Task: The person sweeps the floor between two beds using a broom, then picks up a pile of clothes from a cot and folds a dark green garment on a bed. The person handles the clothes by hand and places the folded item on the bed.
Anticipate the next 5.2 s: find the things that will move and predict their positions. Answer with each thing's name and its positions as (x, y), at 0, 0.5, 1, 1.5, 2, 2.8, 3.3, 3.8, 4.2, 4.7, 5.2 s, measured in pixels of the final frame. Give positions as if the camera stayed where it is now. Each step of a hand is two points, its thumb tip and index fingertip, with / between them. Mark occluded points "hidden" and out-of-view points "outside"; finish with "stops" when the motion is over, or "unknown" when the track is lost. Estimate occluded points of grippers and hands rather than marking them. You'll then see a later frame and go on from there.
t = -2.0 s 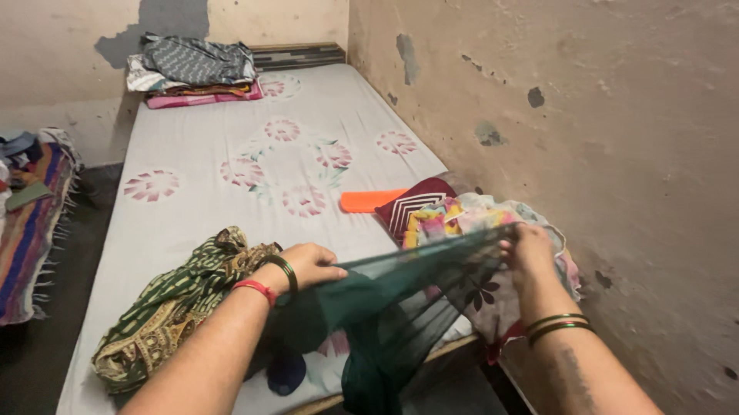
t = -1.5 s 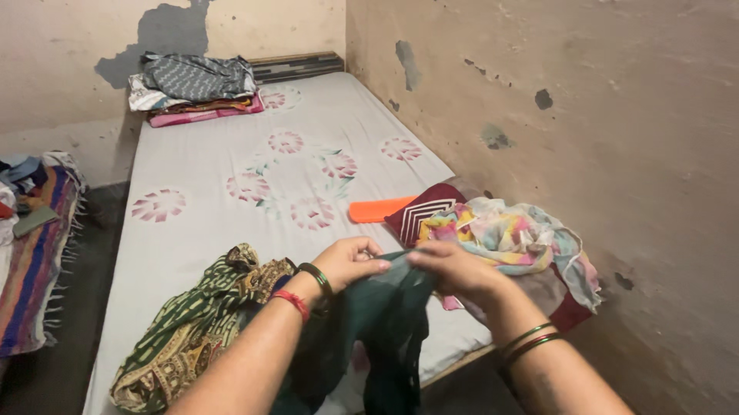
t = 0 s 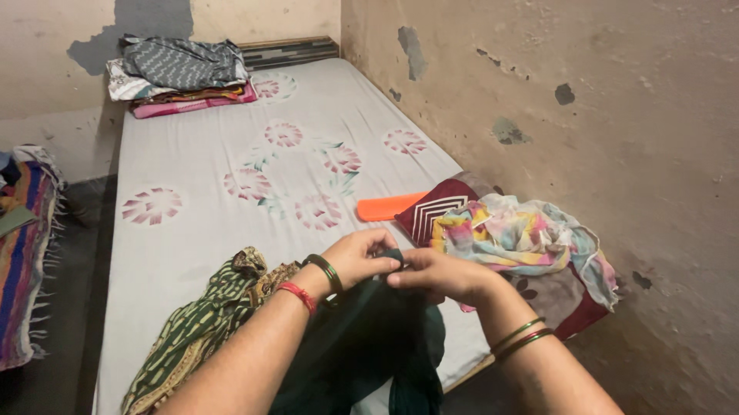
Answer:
dark green sheer cloth: (369, 337) (379, 336) (378, 334) (382, 325) (387, 326) (370, 343) (379, 324) (371, 338) (380, 342) (380, 327) (399, 350)
left hand: (393, 265)/(391, 258) (379, 303)/(365, 295) (391, 265)/(388, 263) (382, 270)/(377, 267) (371, 271)/(361, 269) (396, 263)/(394, 270) (358, 216)/(362, 224) (401, 266)/(407, 230) (416, 268)/(412, 275) (400, 247)/(396, 239) (435, 286)/(440, 282)
right hand: (394, 280)/(388, 277) (460, 244)/(456, 240) (428, 259)/(425, 235) (451, 225)/(449, 232) (464, 230)/(461, 230) (405, 275)/(404, 260) (457, 289)/(456, 282) (431, 263)/(429, 273) (436, 283)/(436, 271) (436, 296)/(435, 280) (433, 268)/(441, 268)

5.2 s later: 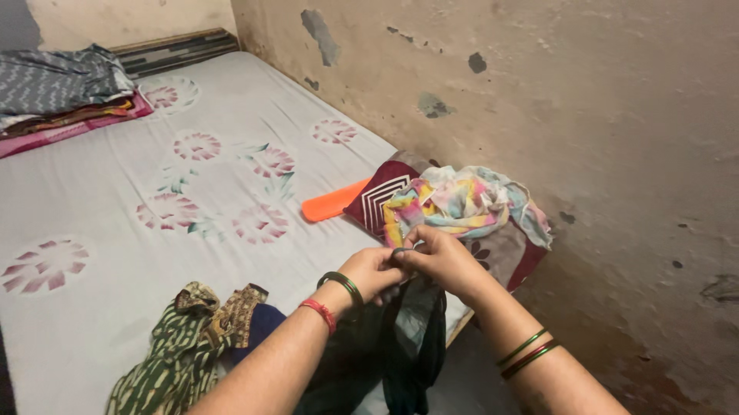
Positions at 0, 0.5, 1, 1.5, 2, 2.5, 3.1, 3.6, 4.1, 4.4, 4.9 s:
dark green sheer cloth: (387, 346) (389, 339) (432, 337) (439, 346) (451, 362) (451, 349) (462, 372) (457, 387) (405, 403) outside outside
left hand: (406, 274)/(408, 269) (380, 240)/(381, 252) (375, 230)/(383, 238) (403, 250)/(374, 226) (478, 280)/(469, 300) (454, 266)/(448, 281) (433, 288)/(434, 275) (440, 315)/(435, 310) (339, 332)/(327, 329) (224, 376)/(215, 367) outside
right hand: (400, 257)/(407, 255) (463, 285)/(461, 280) (486, 303)/(485, 299) (507, 293)/(503, 296) (507, 286)/(499, 279) (508, 288)/(501, 269) (509, 281)/(482, 272) (460, 309)/(433, 281) (405, 356)/(422, 339) outside/(390, 414) (400, 400)/(385, 393)

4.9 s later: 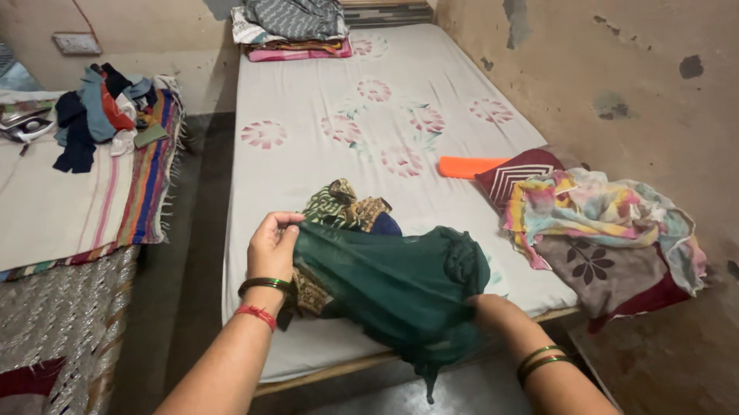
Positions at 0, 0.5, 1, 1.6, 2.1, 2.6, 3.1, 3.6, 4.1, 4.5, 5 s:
dark green sheer cloth: (398, 288) (393, 286) (423, 272) (409, 267) (401, 248) (417, 263) (398, 275) (395, 275) (398, 262) (396, 268) (378, 294)
left hand: (296, 229)/(301, 220) (275, 221)/(276, 211) (304, 208)/(306, 200) (305, 211)/(307, 204) (299, 217)/(300, 210) (285, 217)/(286, 210) (291, 227)/(292, 217) (295, 234)/(294, 223) (268, 282)/(262, 276) (231, 272)/(229, 263) (207, 272)/(199, 263)
right hand: (478, 319)/(467, 310) (470, 275)/(471, 269) (412, 236)/(408, 232) (369, 246)/(368, 242) (394, 189)/(395, 186) (425, 225)/(407, 225) (399, 241)/(382, 227) (385, 244)/(379, 240) (410, 177)/(410, 181) (412, 183)/(414, 187) (400, 214)/(399, 216)

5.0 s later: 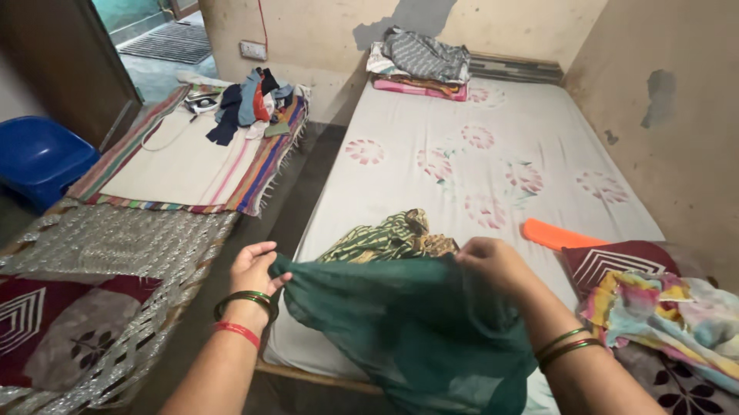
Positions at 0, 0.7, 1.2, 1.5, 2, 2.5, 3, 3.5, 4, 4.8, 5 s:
dark green sheer cloth: (416, 329) (477, 363) (480, 358) (471, 359) (456, 368) (450, 371) (448, 371) (441, 363) (445, 365) (449, 365) (452, 364)
left hand: (279, 250)/(275, 241) (433, 297)/(431, 297) (420, 278)/(414, 280) (405, 280)/(401, 282) (363, 307)/(360, 308) (345, 323)/(341, 324) (342, 324)/(339, 326) (337, 308)/(335, 309) (343, 311)/(340, 312) (349, 309)/(347, 310) (351, 308)/(350, 309)
right hand: (462, 259)/(461, 261) (441, 289)/(445, 292) (465, 302)/(462, 299) (467, 314)/(453, 303) (455, 322)/(451, 318) (431, 341)/(428, 335) (431, 332)/(431, 322) (432, 332)/(431, 323) (420, 332)/(423, 313) (455, 298)/(454, 291) (461, 294)/(455, 292)

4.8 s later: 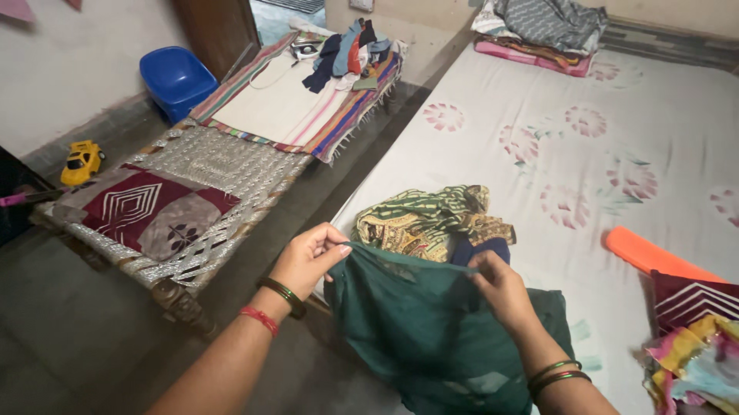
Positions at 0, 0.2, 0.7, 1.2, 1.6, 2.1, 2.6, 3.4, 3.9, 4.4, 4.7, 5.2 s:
dark green sheer cloth: (439, 332) (442, 332) (444, 334) (438, 332) (439, 331) (440, 335) (435, 332) (432, 332) (405, 326) (419, 334) (423, 342) (435, 333)
left hand: (348, 248)/(347, 249) (350, 248)/(350, 249) (355, 253)/(356, 254) (355, 250)/(355, 251) (351, 246)/(352, 246) (352, 247)/(352, 248) (344, 247)/(344, 248) (356, 240)/(356, 239) (313, 269)/(305, 261) (376, 259)/(376, 243) (387, 266)/(388, 265) (369, 246)/(366, 249)
right hand: (472, 276)/(473, 268) (478, 273)/(473, 269) (459, 286)/(450, 283) (436, 310)/(436, 298) (436, 310)/(436, 302) (436, 314)/(437, 300) (438, 307)/(440, 301) (513, 296)/(511, 284) (421, 225)/(425, 230) (371, 249)/(376, 251) (382, 256)/(386, 261) (448, 277)/(452, 265)

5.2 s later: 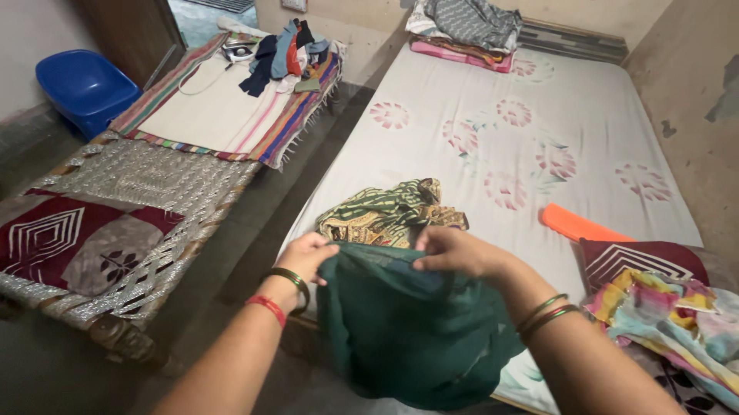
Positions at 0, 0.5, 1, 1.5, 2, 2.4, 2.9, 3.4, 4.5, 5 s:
dark green sheer cloth: (410, 323) (389, 321) (346, 322) (260, 396) outside outside outside (420, 327) (477, 217) (457, 221)
left hand: (336, 248)/(332, 251) (263, 234)/(262, 236) (216, 223)/(214, 226) (18, 316)/(13, 320) outside outside (116, 304)/(106, 309) (317, 148)/(311, 151) (420, 130)/(414, 130) (423, 161)/(420, 162)
right hand: (417, 268)/(419, 257) (468, 276)/(474, 277) (452, 271)/(449, 268) (374, 328)/(370, 317) outside outside (499, 364)/(500, 356) (631, 253)/(623, 256) (584, 157)/(579, 161) (503, 175)/(499, 178)

